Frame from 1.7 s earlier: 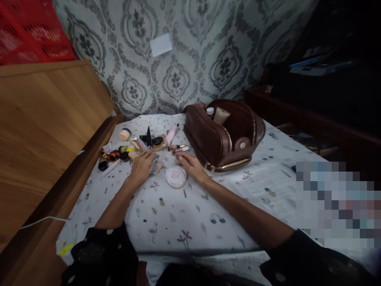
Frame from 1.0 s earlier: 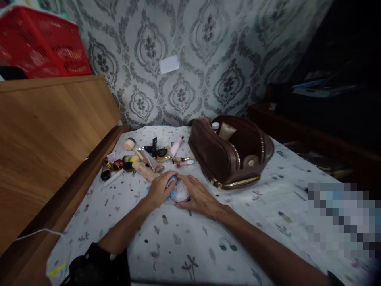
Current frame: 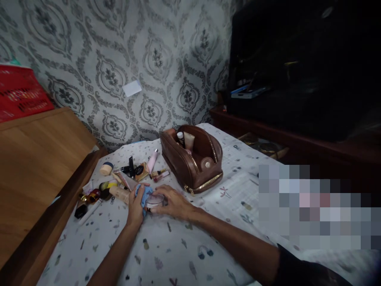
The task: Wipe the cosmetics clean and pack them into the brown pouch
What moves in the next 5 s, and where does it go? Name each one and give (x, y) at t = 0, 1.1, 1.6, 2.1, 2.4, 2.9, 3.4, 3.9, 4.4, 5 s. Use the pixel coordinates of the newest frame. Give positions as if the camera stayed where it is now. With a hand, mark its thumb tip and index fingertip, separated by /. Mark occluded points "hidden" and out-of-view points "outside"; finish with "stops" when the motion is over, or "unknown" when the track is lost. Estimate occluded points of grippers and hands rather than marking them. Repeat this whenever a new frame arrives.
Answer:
blue wiping cloth: (145, 198) (146, 197) (152, 198) (148, 195) (151, 200) (152, 197) (151, 196) (153, 194) (150, 194) (154, 194)
round pink powder compact: (155, 202) (155, 200) (159, 197) (156, 196) (157, 196) (157, 197) (157, 198) (160, 195) (158, 197) (161, 194)
left hand: (145, 185)/(148, 186) (143, 188)/(149, 189) (157, 197)/(156, 188) (152, 195)/(152, 186) (154, 198)/(157, 189) (157, 197)/(157, 187) (156, 198)/(153, 185) (156, 197)/(155, 186) (156, 197)/(151, 183) (152, 201)/(154, 189)
right hand: (150, 213)/(151, 197) (156, 206)/(153, 201) (158, 204)/(155, 195) (157, 201)/(158, 198) (158, 202)/(157, 196) (159, 203)/(159, 196) (159, 203)/(159, 197) (157, 200)/(158, 196) (160, 202)/(158, 195) (162, 201)/(158, 192)

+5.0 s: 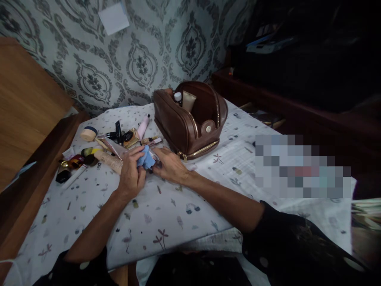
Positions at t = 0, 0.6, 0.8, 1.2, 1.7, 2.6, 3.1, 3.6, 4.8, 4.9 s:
left hand: (143, 165)/(146, 153) (139, 159)/(143, 150) (139, 160)/(145, 151) (143, 163)/(150, 154) (139, 160)/(145, 151) (141, 161)/(148, 153) (157, 169)/(146, 144) (155, 167)/(144, 145) stops
right hand: (154, 165)/(150, 157) (150, 165)/(146, 151) (153, 166)/(145, 148) (154, 166)/(149, 155) (152, 164)/(150, 159) (151, 162)/(147, 152) (149, 157)/(152, 155) (148, 150)/(145, 150) (148, 151)/(146, 153) (148, 150)/(145, 155)

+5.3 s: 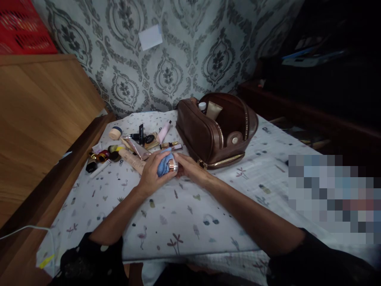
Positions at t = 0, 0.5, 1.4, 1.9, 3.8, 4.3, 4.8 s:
blue wiping cloth: (164, 164) (164, 165) (163, 160) (158, 155) (202, 136) stops
left hand: (176, 172)/(170, 152) (176, 173)/(169, 150) (173, 168)/(164, 147) (157, 152)/(157, 148) (193, 141)/(215, 130) stops
right hand: (171, 152)/(168, 160) (173, 151)/(166, 159) (167, 164)/(166, 159) (168, 161)/(168, 149) unknown

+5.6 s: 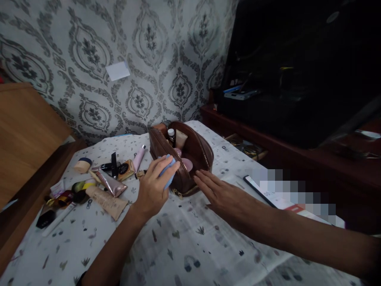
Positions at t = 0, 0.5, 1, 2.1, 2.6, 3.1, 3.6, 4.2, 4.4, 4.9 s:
blue wiping cloth: (168, 169) (169, 171) (147, 195) (136, 167) (138, 171) (141, 176) (144, 181) (147, 190) stops
left hand: (163, 176)/(180, 164) (165, 177)/(180, 162) (144, 199)/(155, 188) (133, 167)/(134, 158) (142, 156)/(139, 153) (140, 158)/(140, 153) (139, 184)/(147, 176) (143, 194)/(148, 183) stops
right hand: (209, 199)/(191, 179) (198, 195)/(188, 178) (191, 186)/(183, 175) (153, 190)/(145, 186) stops

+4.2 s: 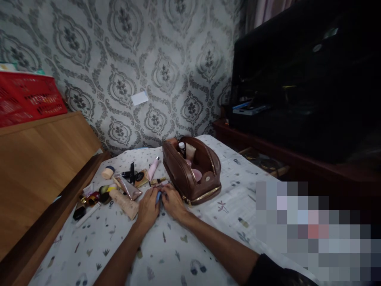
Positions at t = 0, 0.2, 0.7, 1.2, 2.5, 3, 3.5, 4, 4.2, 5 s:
blue wiping cloth: (159, 196) (158, 197) (158, 197) (159, 197) (124, 181) (121, 179) (117, 178) (128, 169) (139, 173) (143, 181)
black bottle with silver cap: (126, 175) (126, 175) (126, 175) (126, 175) (126, 175) (126, 175) (129, 172) (131, 175) (143, 180) (156, 187)
left hand: (156, 200)/(161, 190) (156, 199)/(161, 190) (157, 199)/(161, 191) (157, 200)/(161, 192) (129, 174)/(127, 171) unknown
right hand: (164, 195)/(158, 193) (164, 196)/(158, 193) (164, 195)/(158, 193) (164, 196)/(158, 193) (164, 196)/(158, 194) (164, 197)/(158, 194) (163, 196)/(158, 194) (163, 196)/(157, 194) (161, 196)/(156, 190) (157, 189)/(159, 192)

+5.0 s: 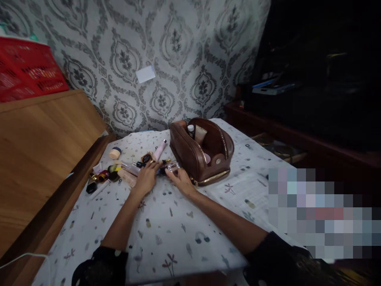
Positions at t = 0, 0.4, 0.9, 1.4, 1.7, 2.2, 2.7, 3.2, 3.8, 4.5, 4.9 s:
blue wiping cloth: (151, 162) (153, 165) (154, 181) (150, 185) (156, 191) (160, 187) (148, 193) (151, 188) (152, 183) (156, 186) (155, 187)
black bottle with silver cap: (165, 168) (168, 169) (166, 171) (163, 174) (166, 175) (166, 175) (161, 177) (161, 173) (161, 172) (162, 180) (158, 181)
left hand: (153, 172)/(162, 163) (154, 164)/(156, 158) (156, 165)/(158, 169) (158, 167)/(158, 173) (163, 168)/(166, 174) (162, 169)/(165, 173) (158, 169)/(163, 174) (155, 165)/(158, 169) (150, 161)/(154, 167) (164, 175)/(164, 165) (159, 169)/(160, 168)
right hand: (166, 170)/(167, 173) (169, 165)/(168, 169) (171, 163)/(168, 168) (169, 166)/(168, 169) (166, 170)/(165, 173) (165, 171)/(170, 172) (169, 169)/(169, 165) (169, 168)/(171, 162) (162, 176)/(164, 165) (164, 169)/(163, 176) (159, 176)/(160, 179)

